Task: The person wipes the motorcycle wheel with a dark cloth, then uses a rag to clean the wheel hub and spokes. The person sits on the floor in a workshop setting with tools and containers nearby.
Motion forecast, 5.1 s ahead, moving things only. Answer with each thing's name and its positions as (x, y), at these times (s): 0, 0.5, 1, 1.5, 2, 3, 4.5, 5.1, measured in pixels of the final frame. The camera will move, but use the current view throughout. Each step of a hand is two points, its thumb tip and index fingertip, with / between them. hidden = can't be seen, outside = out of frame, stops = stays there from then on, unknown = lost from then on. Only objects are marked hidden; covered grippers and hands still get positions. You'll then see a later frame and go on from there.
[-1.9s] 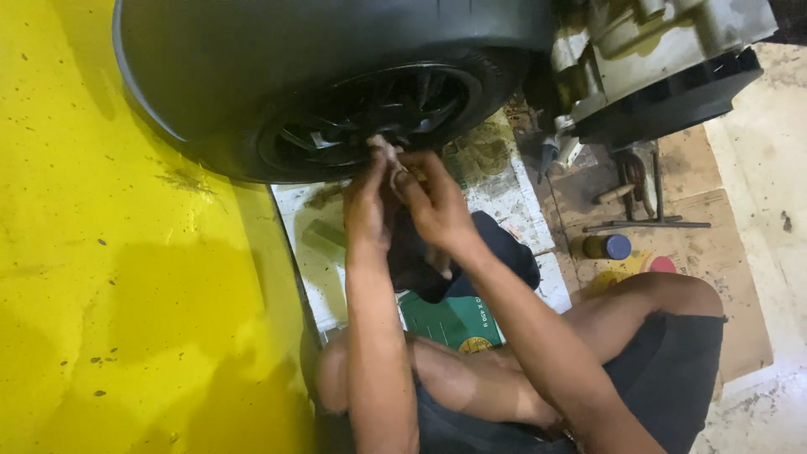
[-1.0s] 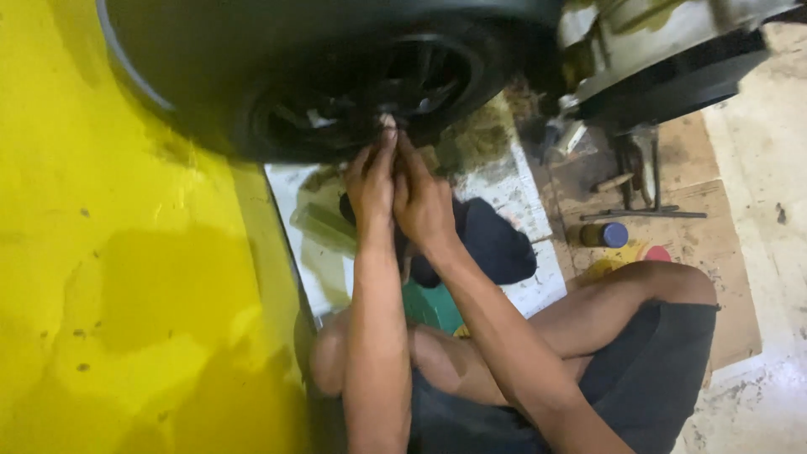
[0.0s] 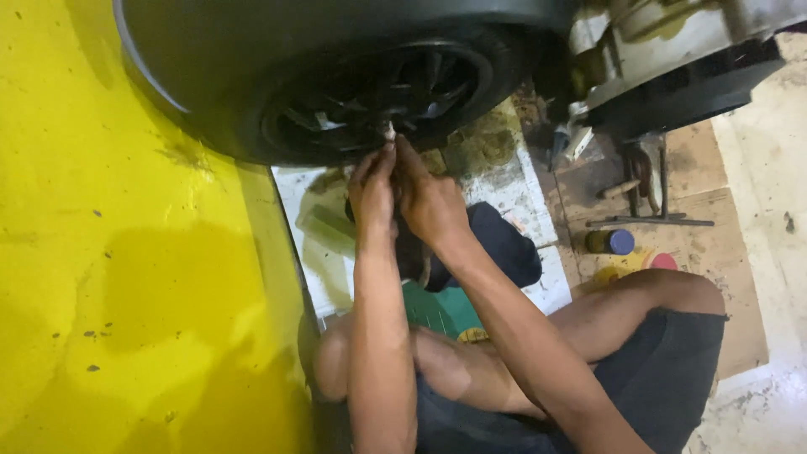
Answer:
twisted beige rag: (391, 139) (401, 177) (411, 200) (448, 217) (443, 244) (469, 267) stops
left hand: (396, 143)/(396, 148) (396, 156)/(379, 143) (405, 160)/(403, 142) (455, 226)/(432, 187) (454, 255)/(455, 219) (439, 163)/(429, 162) (434, 158)/(419, 150) (436, 129)/(414, 92)
right hand: (403, 180)/(394, 139) (394, 161)/(374, 153) (416, 156)/(402, 180) (458, 241)/(441, 210) (458, 278)/(473, 251) (453, 82)/(445, 128) (447, 84)/(443, 93) (442, 84)/(433, 80)

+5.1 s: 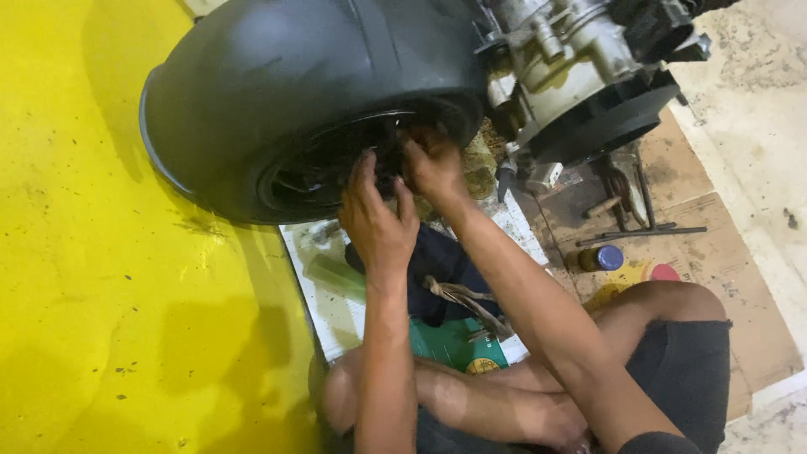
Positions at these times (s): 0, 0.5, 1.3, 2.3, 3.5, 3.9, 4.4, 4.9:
left hand: (397, 177)/(372, 152) (402, 163)/(377, 132) stops

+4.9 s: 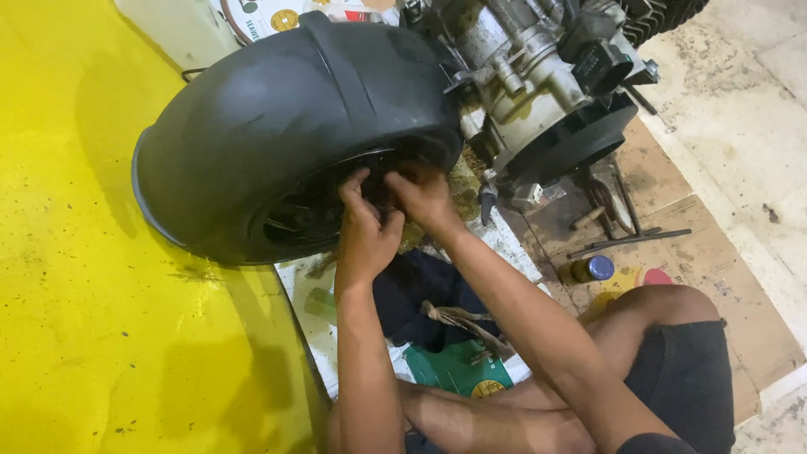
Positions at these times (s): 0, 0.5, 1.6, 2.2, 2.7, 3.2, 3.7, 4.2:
dark navy cloth: (419, 293) (419, 293) (419, 293) (419, 293) (419, 293) (418, 290) (447, 298) (453, 287)
small dark metal bolt: hidden hidden (454, 275) (473, 280) (481, 283) (348, 222) hidden hidden
left hand: (391, 212)/(364, 174) (394, 211)/(365, 172) (450, 290)/(447, 261) (475, 285)/(471, 271) (483, 287)/(481, 272) (347, 233)/(344, 223) (429, 280)/(434, 265) (449, 292)/(451, 282)
right hand: (378, 175)/(385, 172) (387, 172)/(388, 169) (457, 292)/(460, 271) (483, 280)/(474, 263) (488, 282)/(474, 280) (476, 304)/(480, 281) (476, 289)/(486, 285) (480, 284)/(460, 270)

